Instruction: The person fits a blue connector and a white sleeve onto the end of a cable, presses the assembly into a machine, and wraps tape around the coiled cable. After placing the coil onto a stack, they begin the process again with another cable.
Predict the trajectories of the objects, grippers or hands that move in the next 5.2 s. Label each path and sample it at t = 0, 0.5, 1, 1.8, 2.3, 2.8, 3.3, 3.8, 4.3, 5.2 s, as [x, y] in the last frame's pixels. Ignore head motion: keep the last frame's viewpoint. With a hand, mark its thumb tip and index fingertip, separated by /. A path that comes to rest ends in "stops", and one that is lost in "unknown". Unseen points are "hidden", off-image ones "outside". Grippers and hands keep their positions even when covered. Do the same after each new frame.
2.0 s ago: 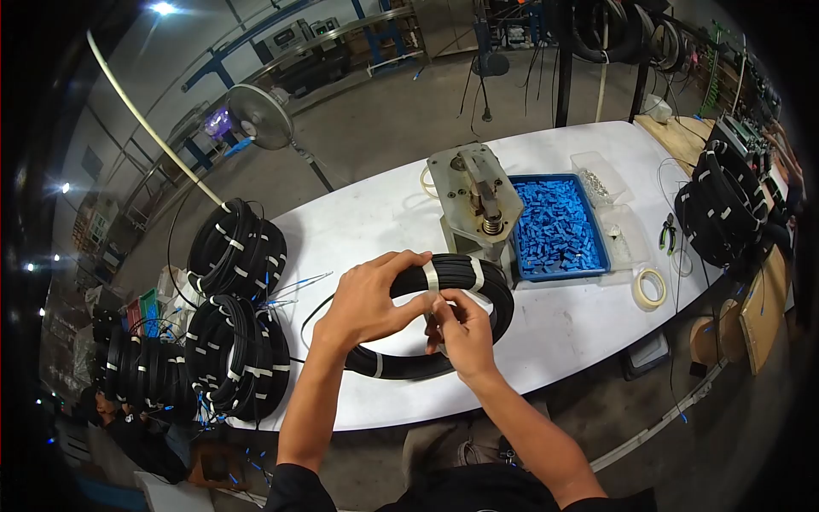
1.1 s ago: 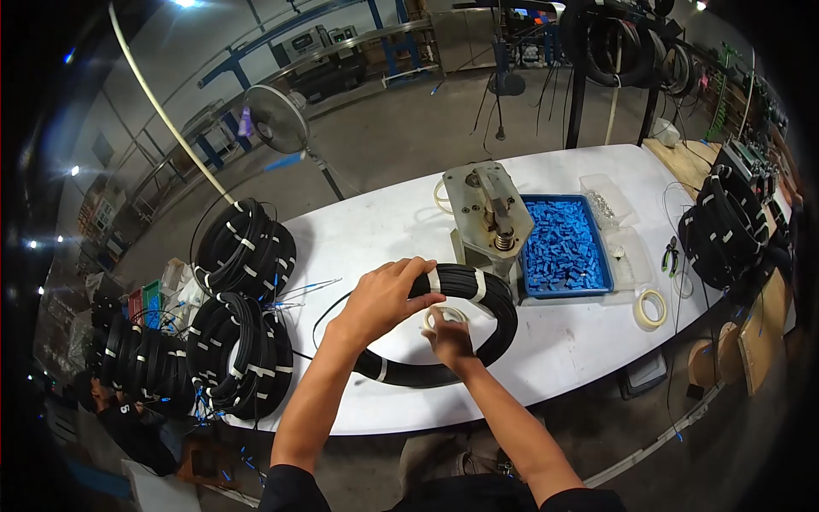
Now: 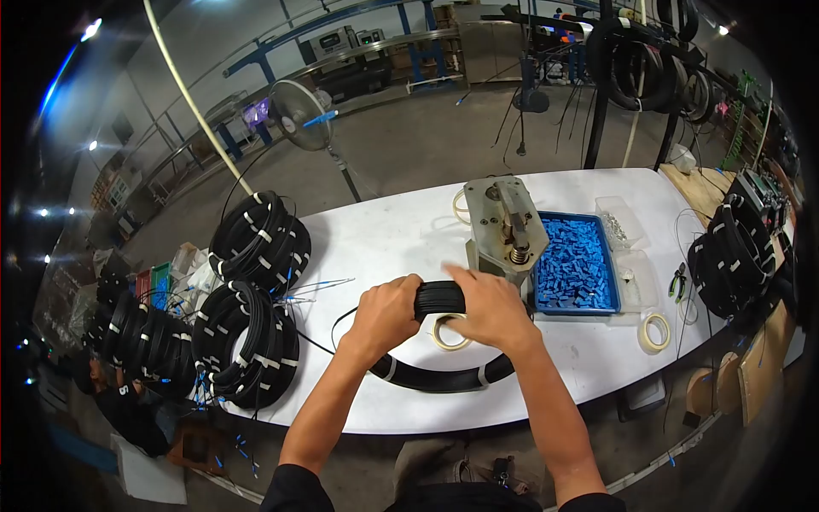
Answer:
black cable coil with tape bands: [438, 337] [437, 342] [435, 341] [450, 333] [415, 339] [404, 348] [404, 353] [409, 354] [411, 352] [416, 352]
left hand: [414, 310]/[416, 292] [426, 306]/[423, 292] [437, 303]/[435, 282] [403, 326]/[395, 315] [381, 316]/[375, 292] [385, 319]/[391, 290] [385, 328]/[392, 300] [387, 326]/[394, 298] [401, 326]/[412, 297] [401, 326]/[412, 294]
right hand: [463, 299]/[458, 273] [470, 309]/[466, 288] [455, 312]/[449, 281] [495, 302]/[495, 280] [473, 327]/[482, 314] [442, 332]/[452, 273] [526, 275]/[520, 251] [418, 353]/[440, 286] [432, 330]/[452, 288] [458, 331]/[484, 287]

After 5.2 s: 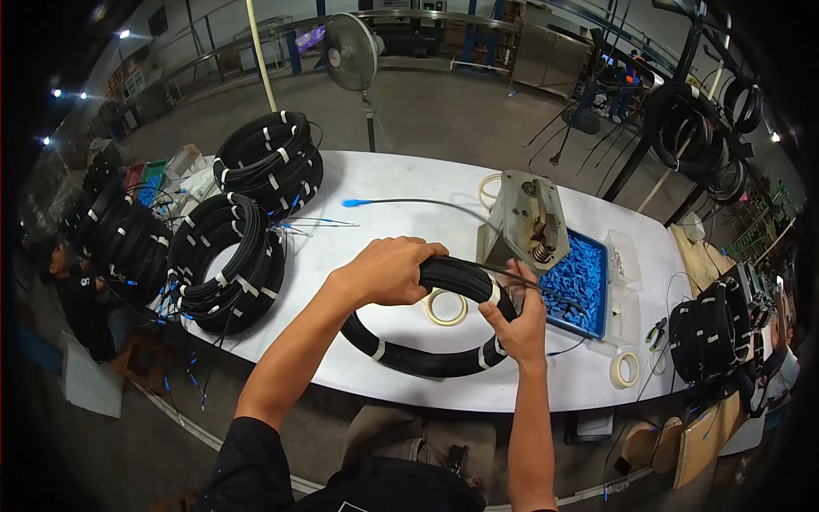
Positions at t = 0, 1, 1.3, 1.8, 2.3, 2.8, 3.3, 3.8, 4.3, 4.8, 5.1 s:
black cable coil with tape bands: [429, 316] [434, 316] [434, 320] [435, 316] [437, 319] [439, 320] [434, 312] [434, 316] [441, 319] stops
roll of masking tape: [445, 306] [407, 318] [435, 319] [434, 331] [430, 316] [433, 316] [435, 304] [462, 319] [462, 317] [461, 325] [461, 327]
left hand: [421, 286]/[440, 257] [426, 286]/[445, 255] [426, 304]/[445, 259] [423, 295]/[450, 256] [434, 298]/[454, 261] [434, 290]/[455, 261] [428, 278]/[440, 254] [431, 300]/[466, 241] [440, 291]/[463, 259] [437, 297]/[459, 254] [436, 296]/[466, 261]
right hand: [478, 307]/[511, 272] [427, 312]/[428, 303] [441, 312]/[439, 305] [445, 317]/[444, 309] [449, 309]/[451, 300] [451, 304]/[452, 294] [445, 313]/[450, 306] [469, 265]/[475, 257] [471, 259]/[475, 253] [471, 264]/[489, 251] [468, 271]/[498, 268]

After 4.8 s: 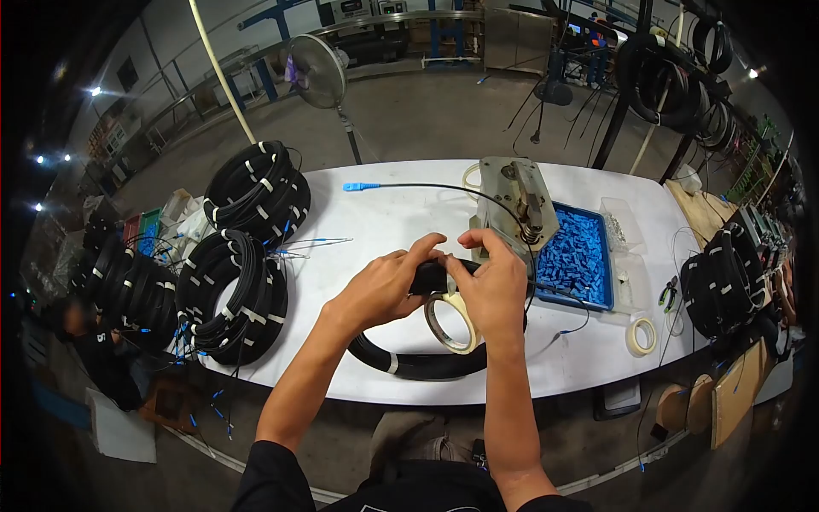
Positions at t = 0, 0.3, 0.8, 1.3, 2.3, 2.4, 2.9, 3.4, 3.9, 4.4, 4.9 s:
roll of masking tape: [450, 321] [451, 323] [437, 317] [441, 301] [434, 242] [431, 242] [434, 228] [434, 232] [429, 225] [445, 201] [450, 234]
left hand: [425, 297]/[439, 252] [424, 296]/[446, 257] [416, 291]/[436, 256] [409, 294]/[433, 259] [418, 290]/[425, 263] [421, 289]/[425, 260] [424, 290]/[427, 261] [424, 289]/[432, 263] [423, 293]/[430, 269] [420, 278]/[427, 250] [424, 273]/[418, 248]
right hand: [450, 259]/[466, 244] [449, 267]/[478, 259] [447, 303]/[434, 304] [432, 294]/[427, 285] [434, 283]/[444, 262] [436, 282]/[442, 263] [428, 257]/[435, 233] [441, 330]/[441, 328] [424, 236]/[436, 261] [441, 193]/[432, 199] [442, 261]/[446, 224]

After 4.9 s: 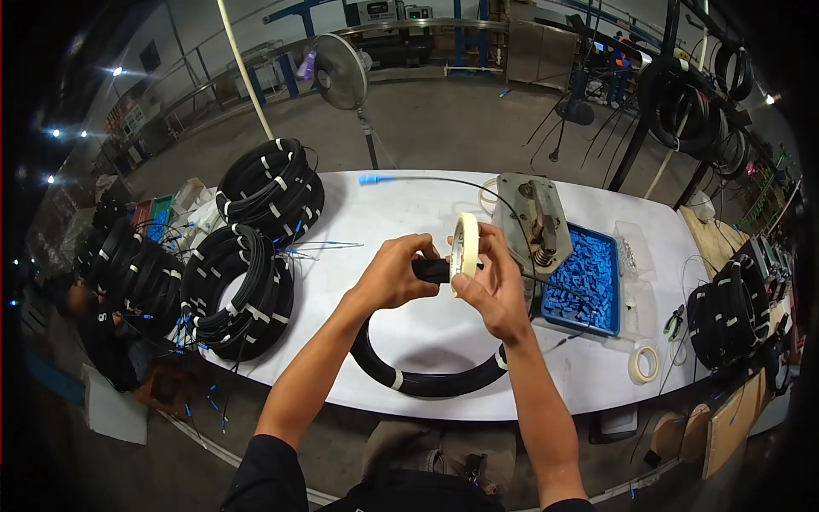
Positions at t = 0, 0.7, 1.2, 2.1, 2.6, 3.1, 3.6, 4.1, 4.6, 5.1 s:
black cable coil with tape bands: [435, 328] [438, 329] [443, 328] [444, 330] [449, 337] stops
roll of masking tape: [465, 253] [463, 310] [450, 312] [455, 326] [481, 309] [474, 320] [455, 332] [456, 332] [445, 315] [413, 331]
left hand: [434, 289]/[430, 262] [432, 290]/[453, 258] [433, 284]/[456, 255] [430, 287]/[454, 253] [453, 299]/[478, 266] [446, 293]/[475, 256] [445, 297]/[475, 261] [437, 296]/[469, 261] [458, 294]/[462, 262] [451, 297]/[461, 267]
right hand: [454, 281]/[461, 243] [443, 347]/[491, 276] [447, 342]/[468, 305] [467, 284]/[457, 290] [494, 258]/[492, 268] [486, 272]/[487, 280] [467, 299]/[462, 303] [462, 302]/[455, 308] [458, 297]/[449, 295] [428, 299]/[429, 306]

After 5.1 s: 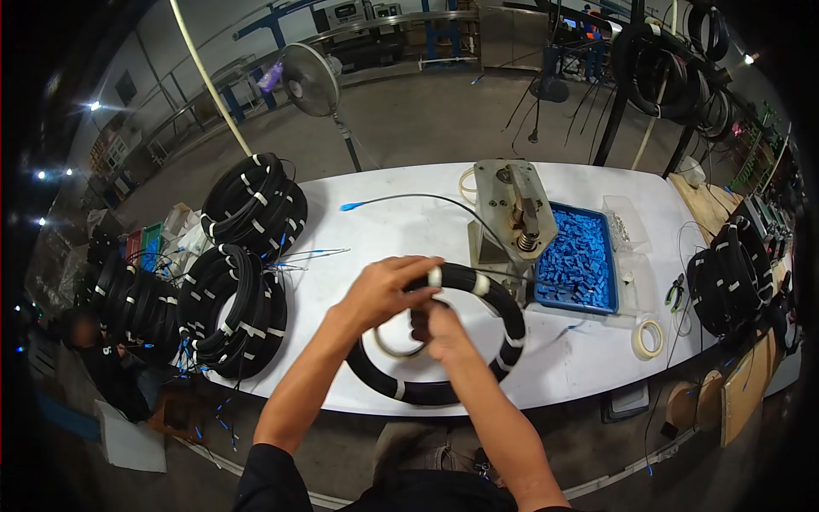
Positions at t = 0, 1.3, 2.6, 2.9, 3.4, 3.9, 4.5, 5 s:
black cable coil with tape bands: [435, 333] [437, 324] [443, 309] [443, 307] [448, 301] [450, 301] [449, 302] [459, 320]
roll of masking tape: [401, 332] [446, 321] stops
left hand: [433, 294]/[439, 263] [387, 312]/[373, 261] [408, 287]/[403, 273] [406, 287]/[401, 271] [434, 275]/[424, 240] [407, 239]/[425, 239] [404, 288]/[399, 265] [392, 316]/[387, 307]
right hand: [412, 298]/[415, 305] [490, 335]/[506, 307] [498, 293]/[505, 271] [493, 295]/[503, 268] [479, 264]/[486, 239] [499, 237]/[492, 233] [496, 287]/[510, 256] [517, 324]/[534, 303]

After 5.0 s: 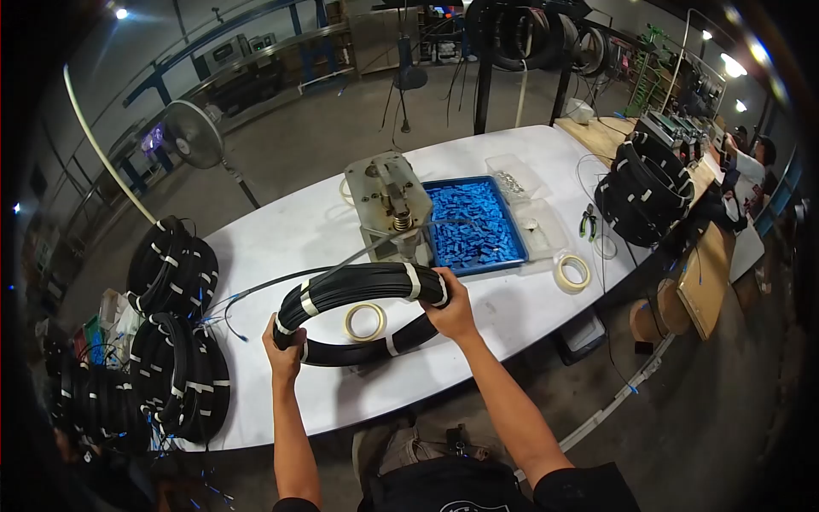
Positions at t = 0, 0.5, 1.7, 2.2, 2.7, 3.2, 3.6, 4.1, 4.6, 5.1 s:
black cable coil with tape bands: [362, 314] [379, 312] [583, 335] [636, 259] [681, 148] [670, 159] [671, 160] [672, 152] stops
left hand: [304, 330]/[297, 323] [319, 331]/[306, 300] [525, 316]/[519, 313] [579, 278]/[563, 237] [651, 124]/[640, 119] [649, 159]/[627, 137] [644, 174]/[631, 144] [654, 160]/[634, 139] [645, 169]/[636, 141] [621, 171]/[603, 148]
right hand: [418, 300]/[426, 276] [445, 305]/[454, 288] [610, 387]/[637, 361] [651, 328]/[673, 311] [708, 183]/[716, 189] [688, 192]/[702, 206] [677, 195]/[697, 204] [683, 178]/[701, 191] [679, 175]/[699, 179] [671, 186]/[686, 189]

